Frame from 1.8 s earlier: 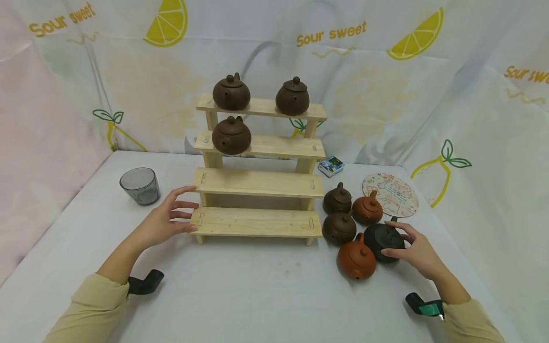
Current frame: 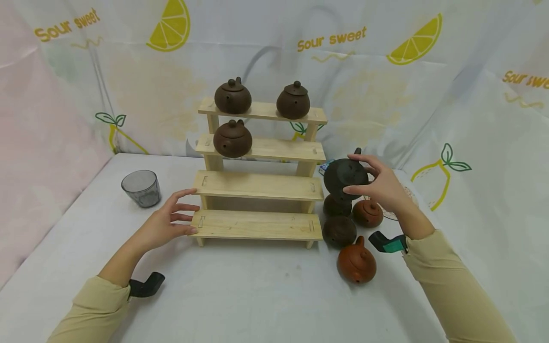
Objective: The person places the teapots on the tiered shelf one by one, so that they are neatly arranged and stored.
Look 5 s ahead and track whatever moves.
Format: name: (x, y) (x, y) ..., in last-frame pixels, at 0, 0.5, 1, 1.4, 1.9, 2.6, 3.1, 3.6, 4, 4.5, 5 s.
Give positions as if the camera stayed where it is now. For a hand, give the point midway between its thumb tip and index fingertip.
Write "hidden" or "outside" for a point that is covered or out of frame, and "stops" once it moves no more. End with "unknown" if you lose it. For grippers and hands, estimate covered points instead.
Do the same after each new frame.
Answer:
black clay teapot: (346, 178) (320, 162) (296, 150) (290, 152) (288, 148) (289, 143) stops
right hand: (343, 171) (316, 154) (290, 142) (286, 143) (286, 138) (288, 137) (317, 146) (343, 169) (355, 189) (362, 210) (359, 213)

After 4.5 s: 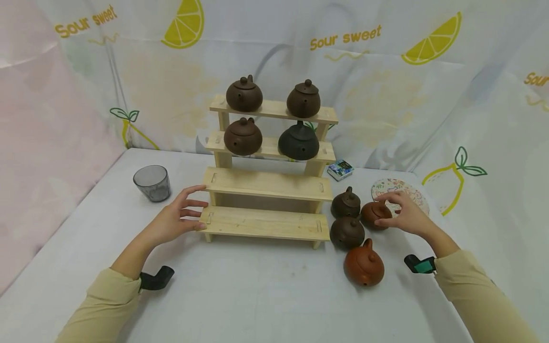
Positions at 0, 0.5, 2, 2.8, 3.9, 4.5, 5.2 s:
red clay teapot: (376, 215) (377, 216) (379, 198) (341, 192) (274, 191) (245, 182) (242, 181)
right hand: (372, 212) (369, 215) (370, 198) (330, 191) (261, 193) (230, 182) (234, 180)

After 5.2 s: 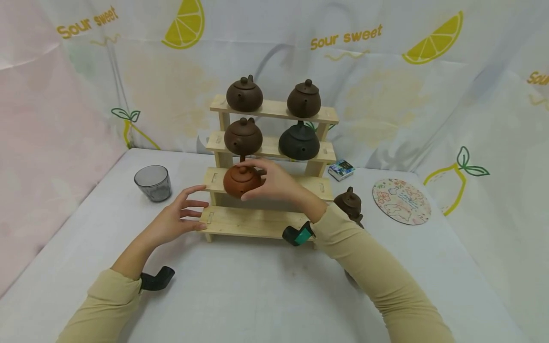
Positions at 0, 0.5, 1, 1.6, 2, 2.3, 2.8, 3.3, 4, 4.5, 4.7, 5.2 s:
red clay teapot: (365, 267) (365, 267) (365, 267) (365, 267) (365, 267) (365, 267) (365, 267) (365, 267) (365, 266) (368, 266) (372, 263) (370, 241)
right hand: (234, 180) (237, 180) (258, 180) (302, 186) (322, 196) (334, 208) (351, 226) (362, 243) (361, 253) (364, 253) (370, 250) (365, 230)

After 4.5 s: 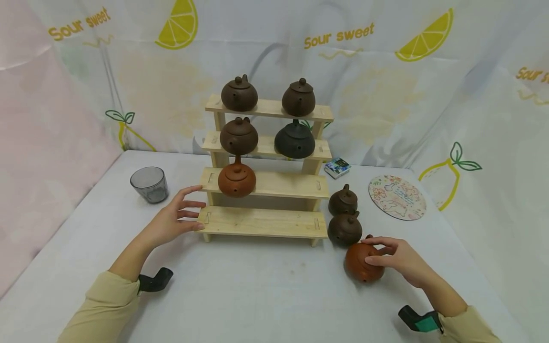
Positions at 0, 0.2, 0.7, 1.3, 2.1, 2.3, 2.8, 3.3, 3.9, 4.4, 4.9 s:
red clay teapot: (365, 261) (369, 258) (366, 236) (341, 214) (304, 188) (298, 184) (295, 182) stops
right hand: (361, 250) (366, 246) (361, 226) (336, 202) (297, 175) (291, 172) (293, 172) (293, 177) (315, 188) (340, 206) (353, 224)

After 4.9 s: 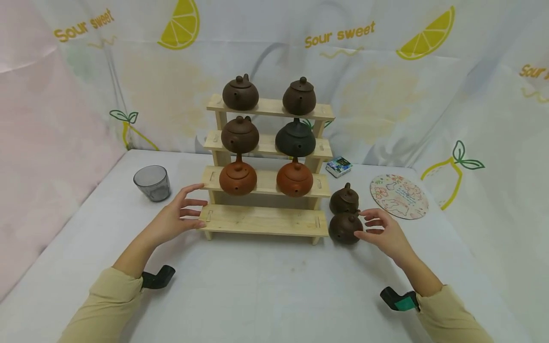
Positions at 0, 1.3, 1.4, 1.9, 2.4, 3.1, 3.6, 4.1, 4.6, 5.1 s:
round brown clay teapot: (346, 228) (347, 229) (350, 229) (345, 226) (322, 225) (286, 226) (262, 221) (244, 217) (237, 216) (237, 216)
right hand: (354, 223) (343, 226) (345, 226) (342, 224) (318, 224) (279, 224) (254, 220) (236, 217) (238, 213) (268, 216)

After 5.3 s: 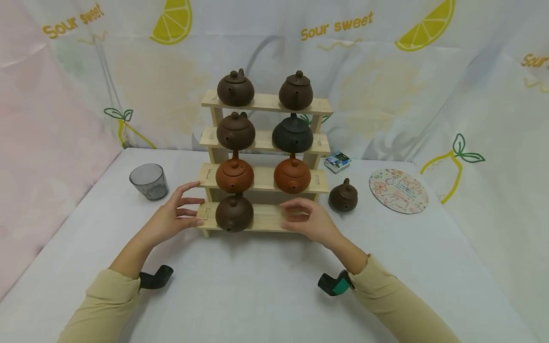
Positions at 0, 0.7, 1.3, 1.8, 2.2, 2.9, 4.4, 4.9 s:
dark brown clay teapot: (343, 196) (343, 196) (343, 196) (343, 196) (343, 196) (344, 202) (310, 222) (293, 219)
right hand: (277, 216) (317, 214) (348, 204) (346, 197) (340, 194) (340, 197) (304, 220) (287, 216)

